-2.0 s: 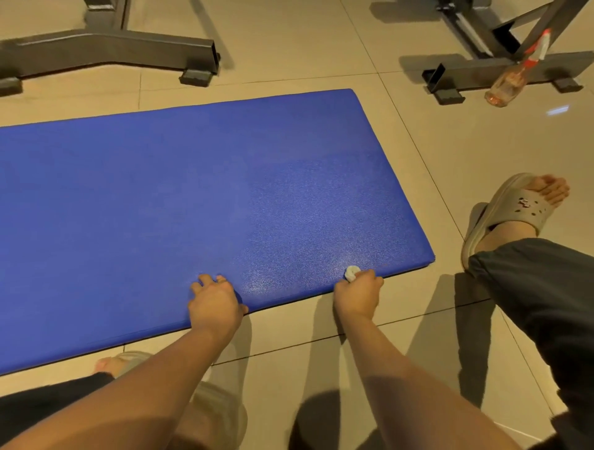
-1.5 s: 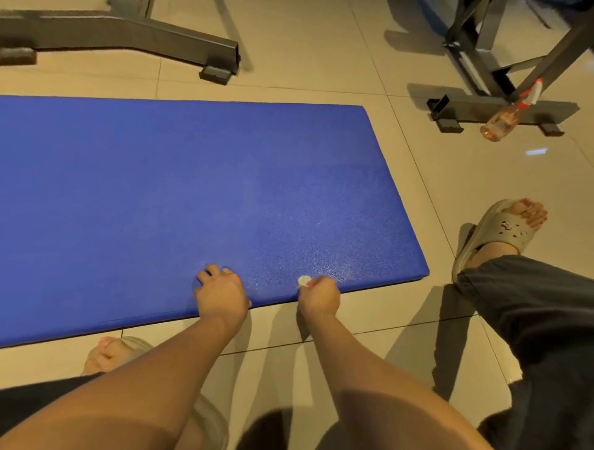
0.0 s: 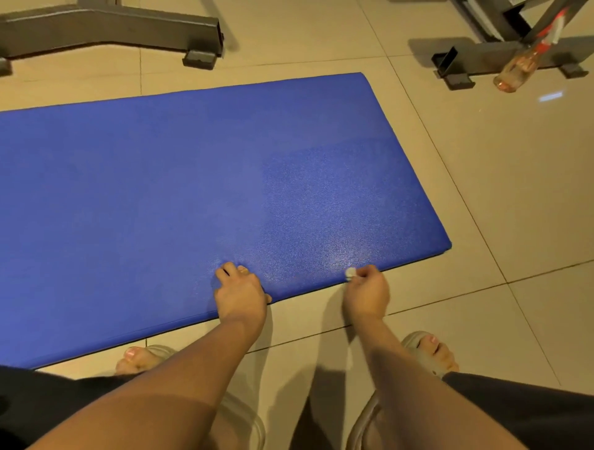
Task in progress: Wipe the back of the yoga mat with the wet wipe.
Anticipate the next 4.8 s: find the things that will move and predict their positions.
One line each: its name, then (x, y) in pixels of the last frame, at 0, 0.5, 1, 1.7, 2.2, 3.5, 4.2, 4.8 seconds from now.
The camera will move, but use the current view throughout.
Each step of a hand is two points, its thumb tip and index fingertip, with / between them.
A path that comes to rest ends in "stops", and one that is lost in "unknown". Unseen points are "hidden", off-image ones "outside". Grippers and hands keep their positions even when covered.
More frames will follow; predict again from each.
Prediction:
crumpled white wet wipe: (351, 274) (318, 272) (317, 271) (302, 280) (215, 305) (267, 270) (207, 282) (188, 281)
left hand: (269, 291)/(237, 271) (270, 290)/(237, 267) (269, 291)/(239, 265) (183, 305)/(167, 291) (174, 311)/(125, 257) stops
right hand: (354, 274)/(354, 279) (324, 277)/(323, 277) (316, 278)/(314, 277) (303, 279)/(306, 281) (216, 310)/(214, 304) (268, 269)/(270, 275) (213, 290)/(210, 283) (192, 279)/(197, 276)

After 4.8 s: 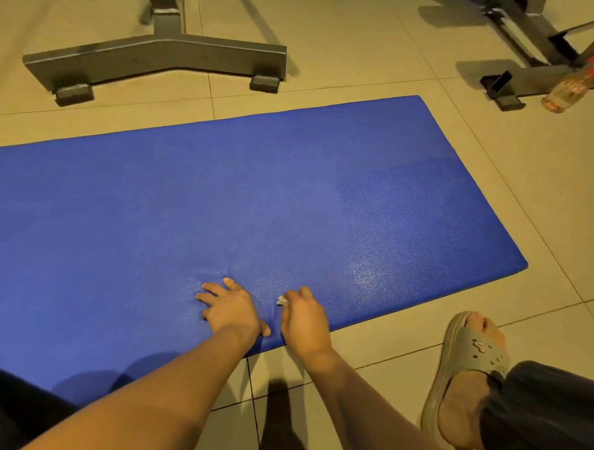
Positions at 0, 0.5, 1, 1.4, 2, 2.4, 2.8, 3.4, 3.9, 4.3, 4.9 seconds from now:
crumpled white wet wipe: (282, 301) (351, 274) (343, 268) (296, 275) (340, 261) (317, 261) (319, 255) (355, 241) (301, 246) (331, 227) (351, 223)
left hand: (273, 328)/(221, 277) (273, 329)/(222, 277) (273, 330)/(222, 276) (256, 290)/(226, 283) (246, 248)/(222, 224) stops
right hand: (289, 299)/(288, 296) (354, 272)/(356, 277) (344, 267)/(347, 268) (298, 272)/(300, 277) (340, 258)/(343, 264) (320, 258)/(324, 262) (319, 253)/(320, 258) (358, 235)/(360, 240) (301, 245)/(304, 249) (328, 229)/(328, 241) (353, 218)/(356, 224)

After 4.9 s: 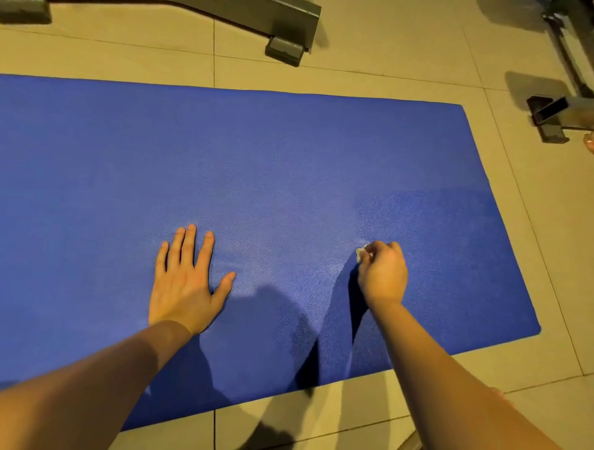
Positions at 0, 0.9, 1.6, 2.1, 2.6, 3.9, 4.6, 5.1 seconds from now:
crumpled white wet wipe: (362, 253) (337, 235) (359, 226) (334, 222) (287, 223) (333, 205) (324, 191) (356, 189)
right hand: (365, 249)/(367, 255) (335, 236)/(335, 239) (358, 236)/(354, 236) (342, 228)/(341, 227) (287, 229)/(287, 233) (295, 219)/(322, 207) (277, 210)/(316, 189) (318, 208)/(352, 190)

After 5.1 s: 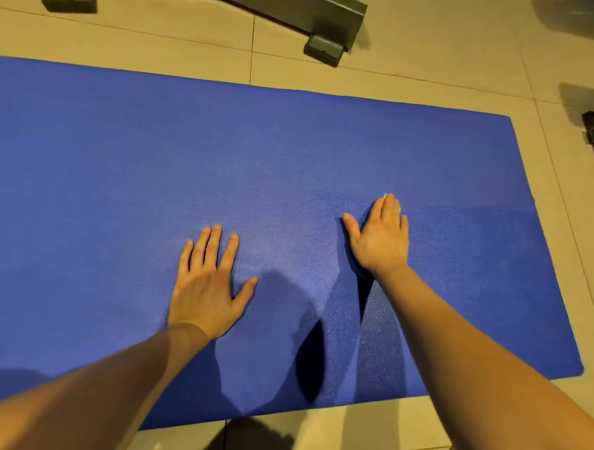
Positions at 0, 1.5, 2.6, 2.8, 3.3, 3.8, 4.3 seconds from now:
crumpled white wet wipe: (390, 200) (264, 202) (317, 201) (282, 200) (286, 216) (240, 223) (318, 228)
left hand: (253, 275)/(230, 235) (252, 275)/(231, 235) (333, 241)/(325, 204) (313, 253)/(294, 206) (331, 253)/(297, 216) (268, 260)/(240, 222) (343, 272)/(318, 228)
right hand: (347, 217)/(385, 200) (315, 283)/(365, 230) (314, 288)/(363, 226) (348, 294)/(366, 221) (347, 294)/(364, 209) stops

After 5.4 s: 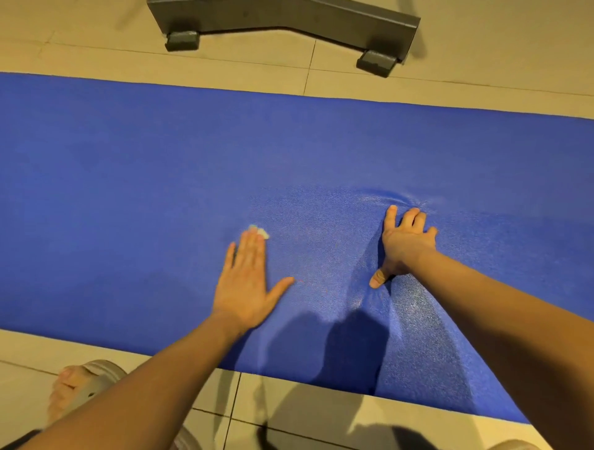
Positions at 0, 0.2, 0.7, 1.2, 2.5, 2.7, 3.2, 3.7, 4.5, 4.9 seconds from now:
crumpled white wet wipe: (259, 232) (255, 236) (280, 243) (322, 260) (254, 271) (242, 275) (307, 288) (275, 294) (270, 311) (247, 310)
left hand: (289, 277)/(259, 235) (304, 270)/(259, 237) (308, 293)/(279, 246) (368, 315)/(324, 264) (292, 319)/(254, 275) (297, 312)/(247, 276) (335, 350)/(309, 291) (325, 342)/(277, 291) (322, 370)/(277, 307) (283, 367)/(251, 310)
right hand: (366, 287)/(395, 205) (365, 287)/(395, 205) (366, 287)/(395, 204) (365, 287)/(395, 205) (365, 287)/(395, 204) (365, 287)/(395, 204) (366, 288)/(394, 204) (362, 319)/(389, 275) (348, 355)/(376, 293) (363, 359)/(375, 294)

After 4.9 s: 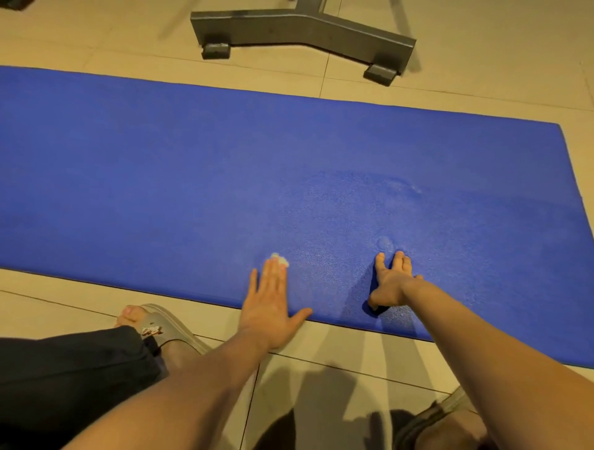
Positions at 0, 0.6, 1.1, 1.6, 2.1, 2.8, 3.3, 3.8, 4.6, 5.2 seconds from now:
crumpled white wet wipe: (279, 260) (343, 287) (319, 266) (260, 267) (340, 297) (344, 297) (276, 288) (275, 286) (291, 293) (297, 299)
left hand: (308, 306)/(281, 262) (362, 344)/(343, 287) (353, 311)/(323, 266) (280, 286)/(264, 267) (337, 298)/(339, 293) (341, 298)/(340, 294) (274, 288)/(271, 294) (273, 291)/(272, 291) (290, 296)/(291, 295) (297, 294)/(297, 292)
right hand: (372, 301)/(381, 254) (374, 304)/(381, 254) (372, 303)/(380, 253) (372, 303)/(380, 253) (372, 305)/(379, 253) (367, 306)/(379, 253) (368, 311)/(381, 252) (367, 312)/(381, 251) (373, 302)/(381, 252) (309, 304)/(311, 287)

